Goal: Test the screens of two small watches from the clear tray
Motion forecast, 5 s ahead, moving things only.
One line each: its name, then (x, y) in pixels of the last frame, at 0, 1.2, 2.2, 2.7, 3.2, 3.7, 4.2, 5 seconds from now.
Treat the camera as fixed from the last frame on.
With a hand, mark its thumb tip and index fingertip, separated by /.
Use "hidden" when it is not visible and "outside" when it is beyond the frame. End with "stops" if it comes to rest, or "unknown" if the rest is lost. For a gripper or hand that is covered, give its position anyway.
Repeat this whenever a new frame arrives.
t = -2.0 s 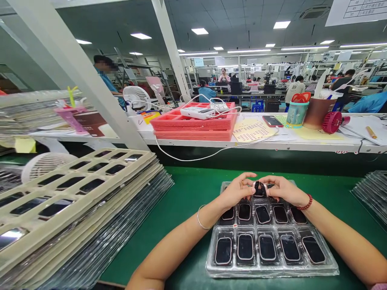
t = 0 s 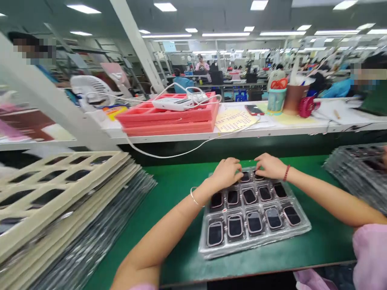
small smartwatch with black screen: (245, 176) (246, 159) (246, 162) stops
small smartwatch with black screen: (259, 176) (258, 159) stops
left hand: (241, 174)/(240, 173) (249, 160)/(247, 154) (246, 161)/(250, 159) (248, 164)/(251, 160) (249, 164)/(251, 160) (248, 164)/(251, 160) (251, 168)/(249, 159) (249, 160)/(251, 160)
right hand: (257, 173)/(259, 174) (259, 161)/(253, 155) (257, 159)/(253, 159) (256, 163)/(253, 158) (256, 163)/(253, 159) (256, 164)/(253, 159) (258, 165)/(252, 156) (257, 160)/(251, 158)

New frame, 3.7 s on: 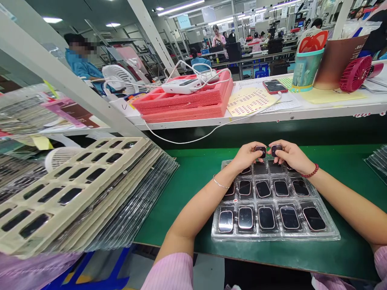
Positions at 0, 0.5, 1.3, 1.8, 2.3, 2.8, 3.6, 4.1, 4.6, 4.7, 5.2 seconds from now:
right hand: (272, 154)/(269, 147) (274, 155)/(268, 144) (273, 150)/(267, 146) (275, 146)/(270, 143) (274, 152)/(269, 145) (274, 152)/(269, 146) (274, 154)/(268, 144) (274, 155)/(267, 145) (273, 159)/(266, 145) (274, 158)/(267, 145) (277, 158)/(267, 144)

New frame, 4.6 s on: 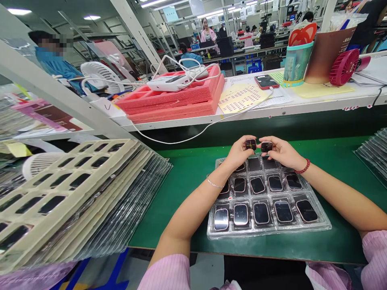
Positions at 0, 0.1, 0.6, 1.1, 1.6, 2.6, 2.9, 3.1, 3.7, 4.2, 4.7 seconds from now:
left hand: (254, 152)/(257, 139) (254, 153)/(256, 139) (252, 153)/(259, 141) (256, 151)/(259, 141) (256, 151)/(258, 141) (252, 151)/(257, 141) (256, 149)/(257, 141) (257, 148)/(257, 142) (256, 142)/(258, 144) (254, 144)/(257, 137) (255, 152)/(257, 139)
right hand: (267, 155)/(259, 142) (267, 154)/(260, 141) (270, 154)/(260, 141) (267, 151)/(261, 141) (267, 152)/(261, 142) (268, 152)/(261, 143) (267, 151)/(261, 144) (266, 152)/(261, 145) (266, 147)/(264, 148) (268, 146)/(263, 140) (268, 152)/(264, 141)

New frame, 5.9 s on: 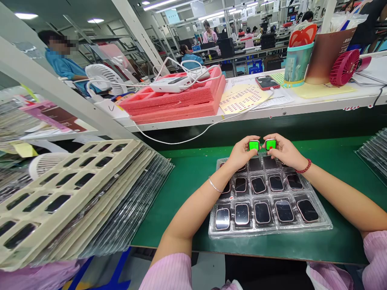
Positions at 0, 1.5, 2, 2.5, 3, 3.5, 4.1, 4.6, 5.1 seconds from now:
small smartwatch with black screen: (271, 144) (269, 145) (270, 141) (274, 137) (268, 143) (272, 144) stops
left hand: (258, 152)/(260, 139) (255, 153)/(259, 139) (259, 153)/(256, 134) (244, 132)/(259, 142) (258, 148)/(258, 139) (258, 151)/(260, 139) stops
right hand: (269, 153)/(264, 140) (269, 152)/(262, 139) (267, 152)/(265, 132) (279, 129)/(265, 142) (268, 146)/(266, 137) (268, 151)/(265, 141) stops

